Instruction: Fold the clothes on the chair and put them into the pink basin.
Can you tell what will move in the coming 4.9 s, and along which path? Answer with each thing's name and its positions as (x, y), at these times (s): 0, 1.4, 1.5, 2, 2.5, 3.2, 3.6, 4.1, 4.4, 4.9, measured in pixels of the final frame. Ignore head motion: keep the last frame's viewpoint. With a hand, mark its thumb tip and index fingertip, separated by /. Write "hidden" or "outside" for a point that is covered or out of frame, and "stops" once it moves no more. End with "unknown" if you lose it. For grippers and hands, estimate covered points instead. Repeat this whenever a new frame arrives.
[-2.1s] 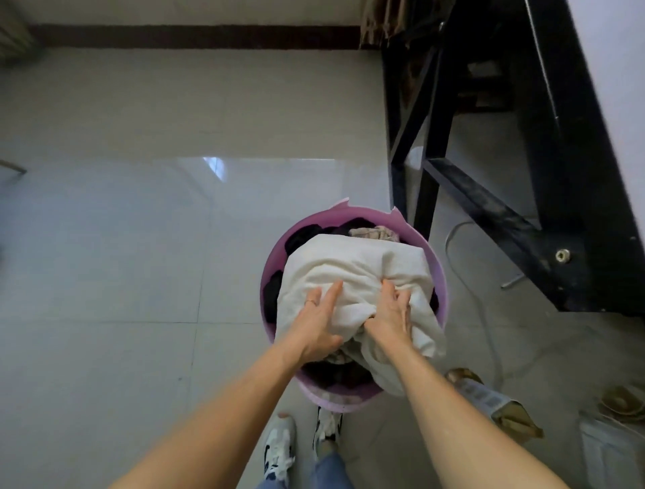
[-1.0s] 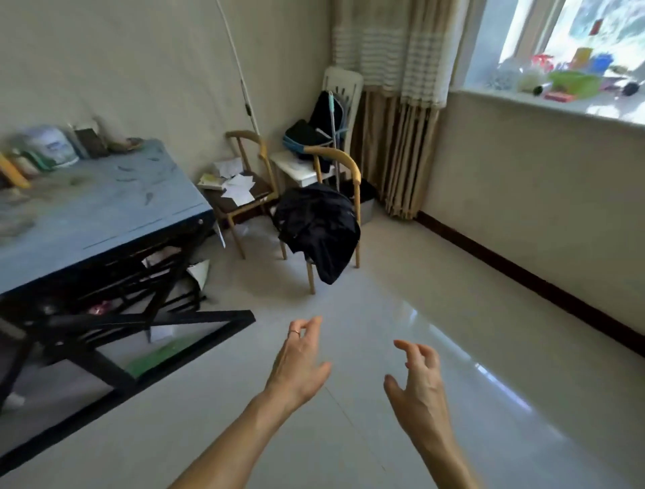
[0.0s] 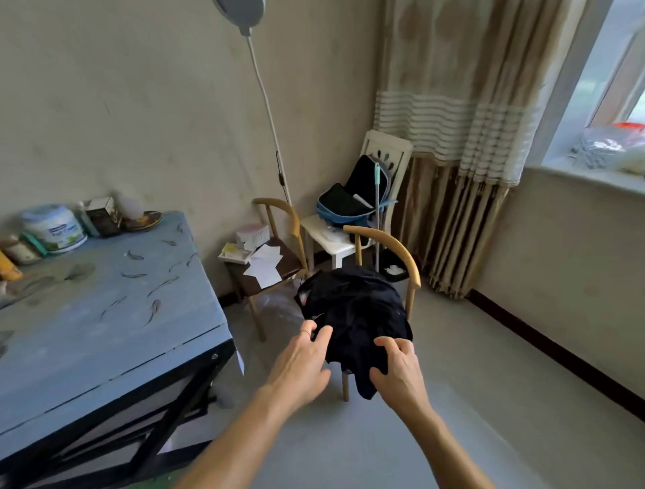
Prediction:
black jacket with plaid lining and orange print: (356, 315) (356, 315) (356, 315) (350, 318) (353, 290) (347, 325) (349, 323) (347, 321) (357, 304) (343, 306)
left hand: (322, 364)/(326, 332) (363, 306)/(369, 274) (360, 305)/(368, 273) (357, 289)/(361, 287) (349, 250)/(349, 242) (338, 321)/(336, 287) (340, 329)/(339, 296) (337, 302)/(340, 296) (355, 275)/(356, 271) (349, 272)/(336, 258)
right hand: (374, 370)/(376, 341) (377, 302)/(381, 277) (378, 306)/(382, 280) (379, 305)/(391, 279) (371, 250)/(370, 245) (364, 335)/(362, 310) (379, 307)/(375, 300) (379, 298)/(377, 287) (369, 269)/(370, 257) (343, 307)/(338, 289)

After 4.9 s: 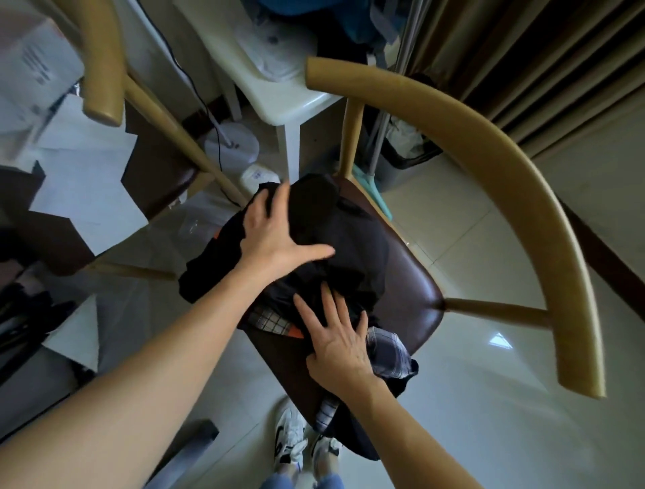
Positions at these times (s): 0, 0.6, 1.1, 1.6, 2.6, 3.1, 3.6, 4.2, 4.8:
black jacket with plaid lining and orange print: (307, 274) (306, 271) (277, 263) (287, 275) (349, 305) (361, 327) outside hidden hidden
left hand: (327, 246)/(285, 183) (310, 284)/(300, 223) (260, 267)/(240, 221) (280, 249)/(268, 251) (348, 370)/(345, 280) (322, 322)/(330, 298) outside outside unknown
right hand: (314, 349)/(298, 290) (386, 345)/(387, 330) (294, 289)/(328, 221) (308, 300)/(341, 256) (361, 341)/(367, 269) (373, 331)/(379, 303) outside unknown

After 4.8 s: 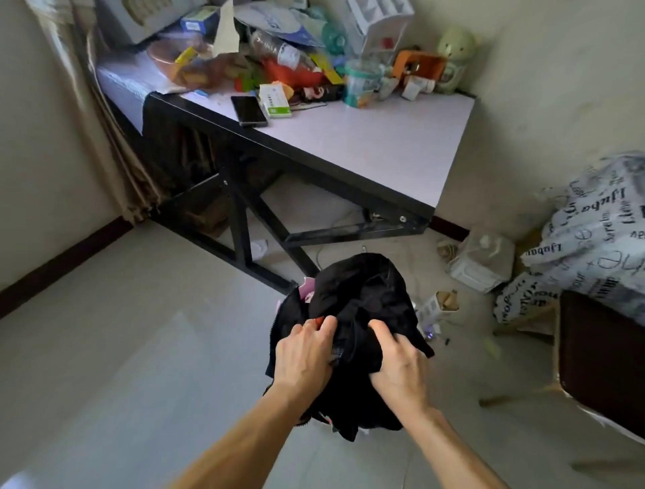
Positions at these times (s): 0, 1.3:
left hand: (326, 350)/(328, 330) (353, 364)/(351, 321)
right hand: (373, 370)/(368, 323) (377, 347)/(370, 327)

